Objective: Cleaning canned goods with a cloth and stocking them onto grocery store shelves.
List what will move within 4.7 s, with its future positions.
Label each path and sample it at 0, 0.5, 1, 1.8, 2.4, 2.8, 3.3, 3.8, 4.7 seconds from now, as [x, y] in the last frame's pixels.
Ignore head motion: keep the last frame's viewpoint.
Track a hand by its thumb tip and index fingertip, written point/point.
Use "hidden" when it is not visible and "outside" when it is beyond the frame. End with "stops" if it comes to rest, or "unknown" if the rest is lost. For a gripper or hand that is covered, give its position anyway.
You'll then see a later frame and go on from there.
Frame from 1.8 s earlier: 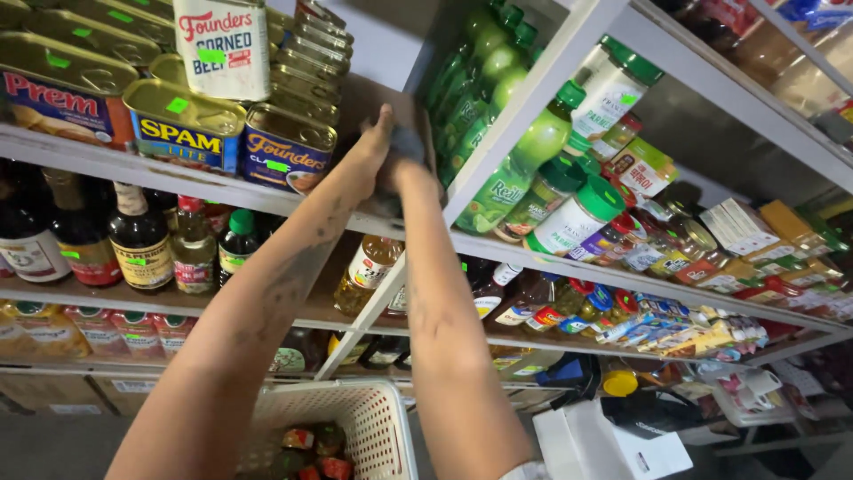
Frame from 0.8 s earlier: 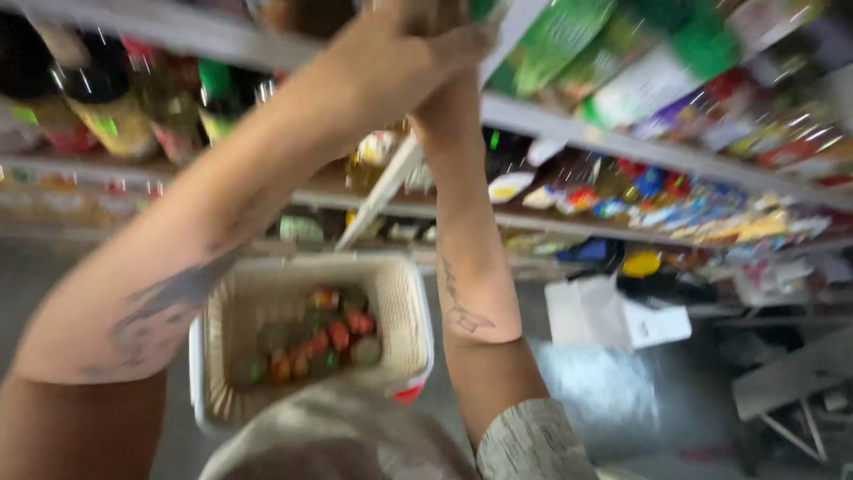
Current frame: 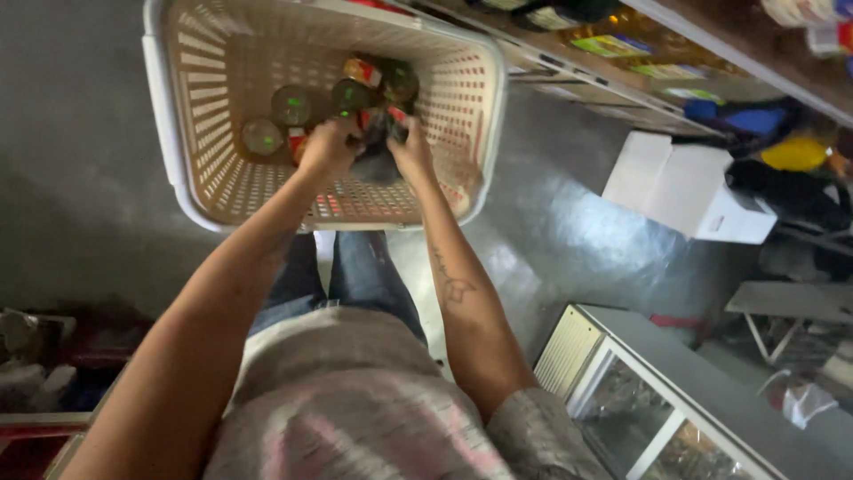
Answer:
gray cleaning cloth: [378, 149] [360, 142] [375, 139] [271, 80] [479, 12] [377, 53] [308, 95] [317, 167] outside
small red-labeled pull-tab can: hidden [333, 157] [349, 137] outside [299, 39] outside outside [229, 26] outside
left hand: [356, 149]/[356, 142] [353, 176]/[350, 179] [326, 117]/[322, 111] outside unknown
right hand: [386, 136]/[399, 125] [352, 138]/[370, 138] [362, 146]/[376, 136] [221, 85]/outside unknown

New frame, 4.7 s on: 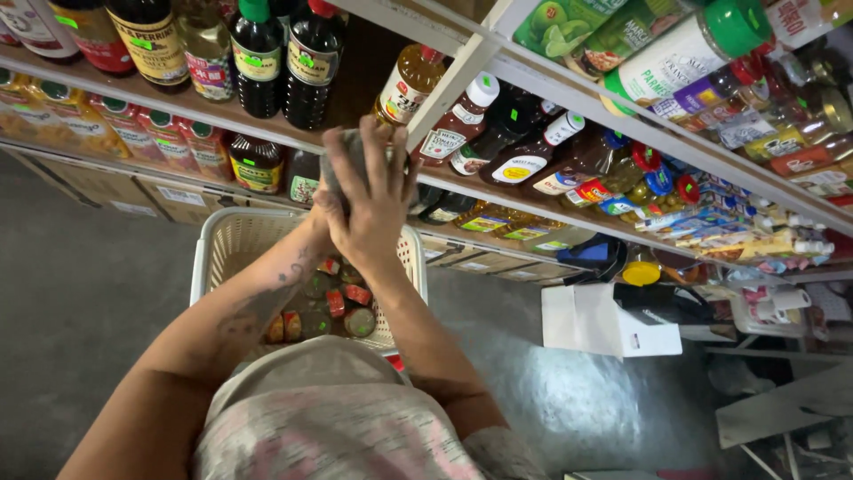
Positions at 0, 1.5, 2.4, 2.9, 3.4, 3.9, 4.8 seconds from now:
gray cleaning cloth: [349, 163] [389, 175] [392, 156] [383, 198] [399, 174] [425, 189] [411, 196]
small red-labeled pull-tab can: [357, 167] [374, 190] [385, 158] [389, 153] [389, 153] [393, 161] [375, 138]
left hand: [359, 153]/[382, 167] [369, 152]/[385, 159] [368, 135]/[359, 81] [370, 118]/[401, 123] [393, 139]/[398, 133] [405, 215]/[395, 116] [397, 166]/[352, 89]
right hand: [335, 164]/[353, 122] [399, 147]/[415, 112] [399, 170]/[414, 130] [401, 175]/[441, 137] [406, 155]/[432, 115] [429, 161]/[436, 143] [422, 178]/[416, 162]

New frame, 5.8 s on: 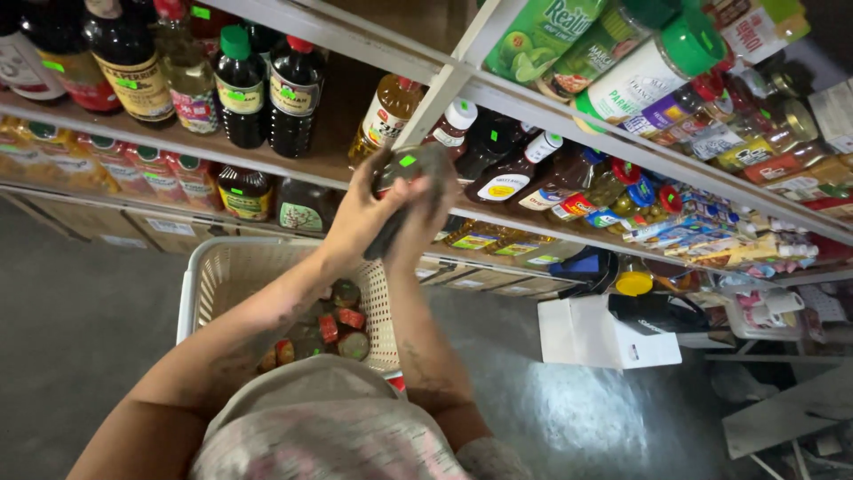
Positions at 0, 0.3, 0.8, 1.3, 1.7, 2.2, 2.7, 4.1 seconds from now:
gray cleaning cloth: [407, 207] [411, 231] [403, 240] [417, 236] [384, 243] [377, 180] [413, 166] [411, 219]
small red-labeled pull-tab can: [404, 173] [404, 186] [399, 178] [412, 185] [389, 164] [385, 162] [382, 167] [409, 142]
left hand: [411, 182]/[383, 142] [404, 199]/[378, 125] [405, 195]/[369, 106] [420, 214]/[403, 143] [407, 219]/[367, 103] [382, 215]/[370, 102] [385, 205]/[357, 88] [427, 190]/[388, 91]
right hand: [415, 172]/[430, 155] [433, 172]/[420, 146] [430, 179]/[426, 154] [427, 146]/[412, 144] [421, 192]/[403, 182] [377, 195]/[375, 179] [411, 181]/[409, 159] [452, 146]/[435, 140]

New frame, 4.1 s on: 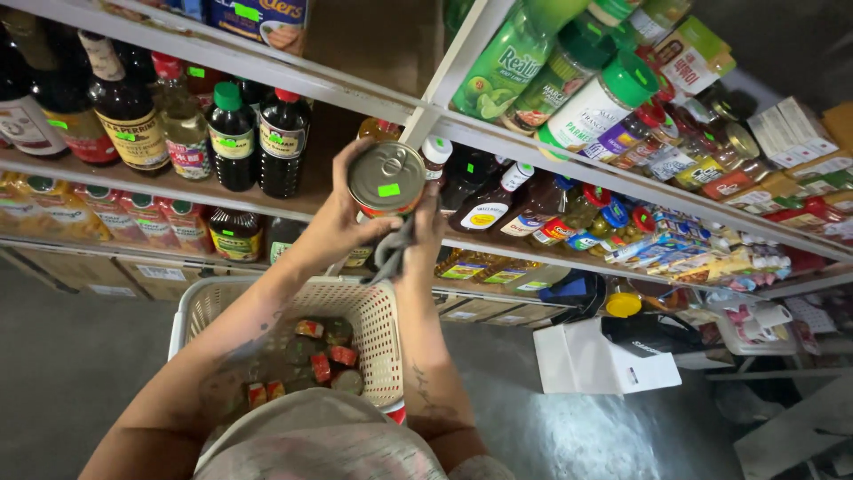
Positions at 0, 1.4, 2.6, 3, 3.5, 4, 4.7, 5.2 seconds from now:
gray cleaning cloth: [392, 251] [425, 123] [468, 148] [466, 146] [444, 154] [351, 306] [312, 355] [300, 306]
small red-labeled pull-tab can: [386, 180] [413, 47] [427, 59] [429, 61] [404, 63] hidden hidden hidden
small red-labeled pull-tab can: [320, 365] [320, 365] [320, 365] [320, 365] [320, 365] [320, 365] [315, 386] [285, 307]
left hand: [405, 223]/[366, 137] [422, 85]/[397, 40] [419, 67]/[420, 46] [418, 66]/[412, 47] [390, 63]/[396, 38] [302, 260]/[306, 238] [301, 369]/[304, 380] [264, 283]/[286, 290]
right hand: [426, 182]/[412, 178] [422, 123]/[437, 97] [485, 150]/[474, 121] [483, 152]/[471, 120] [461, 157]/[442, 95] [357, 307]/[363, 284] [296, 366]/[321, 348] [292, 310]/[302, 283]

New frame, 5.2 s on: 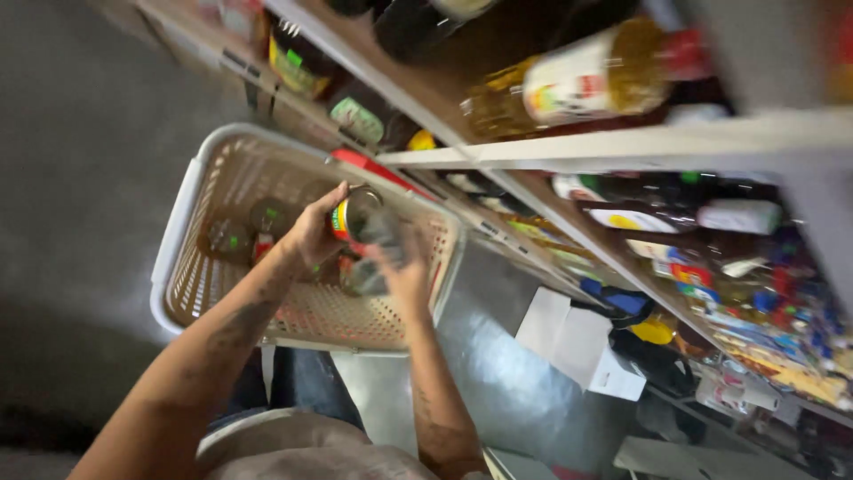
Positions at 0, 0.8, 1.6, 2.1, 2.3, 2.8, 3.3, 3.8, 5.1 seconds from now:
gray cleaning cloth: [380, 247] [577, 246] [567, 246] [564, 353] [545, 334] [480, 236] [543, 261] [552, 305] [543, 316]
small red-labeled pull-tab can: [355, 217] [516, 258] [551, 336] [562, 297] [508, 271] [495, 304] [512, 316] [529, 306] [481, 228]
left hand: [343, 183]/[363, 198] [515, 188]/[551, 181] [582, 274]/[637, 210] [579, 287]/[572, 237] [528, 238]/[513, 199] [447, 232]/[536, 222] [474, 227]/[565, 235] [486, 201]/[574, 213] [523, 183]/[519, 192]
right hand: [369, 247]/[394, 216] [563, 250]/[634, 222] [532, 270]/[550, 260] [577, 324]/[624, 273] [542, 313]/[578, 276] [439, 251]/[453, 227] [493, 272]/[526, 251] [515, 319]/[573, 280] [528, 374]/[597, 271]

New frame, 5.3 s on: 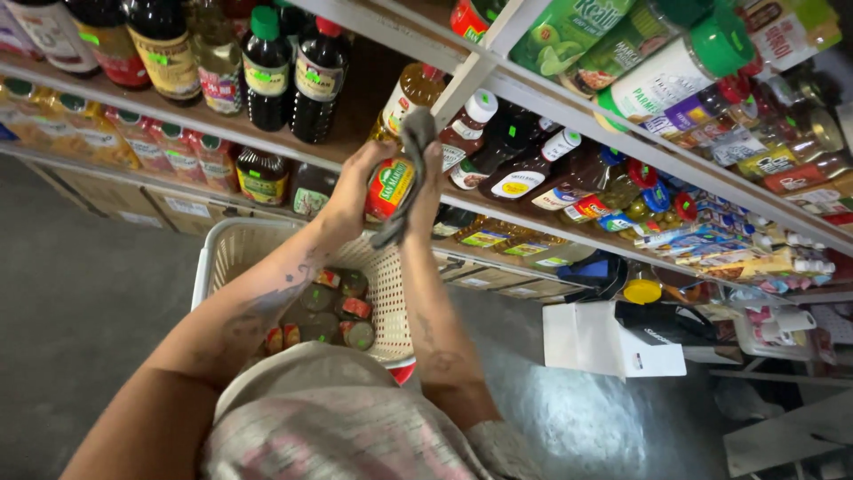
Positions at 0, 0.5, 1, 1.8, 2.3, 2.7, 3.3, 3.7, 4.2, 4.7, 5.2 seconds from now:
gray cleaning cloth: [411, 173] [403, 197] [355, 169] [341, 181] [379, 148] [412, 176] [378, 171] [371, 159] [389, 182] [432, 176] [360, 165]
small red-labeled pull-tab can: [391, 187] [376, 174] [360, 156] [355, 147] [344, 150] [370, 162] [362, 159] [357, 157] [367, 156] [380, 160] [378, 136]
left hand: [381, 135]/[388, 149] [338, 127]/[387, 130] [302, 115]/[360, 118] [293, 95]/[360, 107] [285, 98]/[347, 103] [306, 124]/[354, 118] [371, 132]/[401, 129] [341, 113]/[378, 110] [340, 116]/[375, 120] [367, 127]/[373, 130] [338, 110]/[374, 114]
right hand: [423, 148]/[426, 128] [387, 169]/[409, 152] [338, 187]/[351, 177] [327, 207]/[334, 191] [370, 165]/[383, 146] [412, 170]/[403, 151] [357, 183]/[382, 141] [370, 183]/[374, 144] [349, 189]/[397, 142] [419, 158]/[439, 139] [356, 185]/[340, 169]

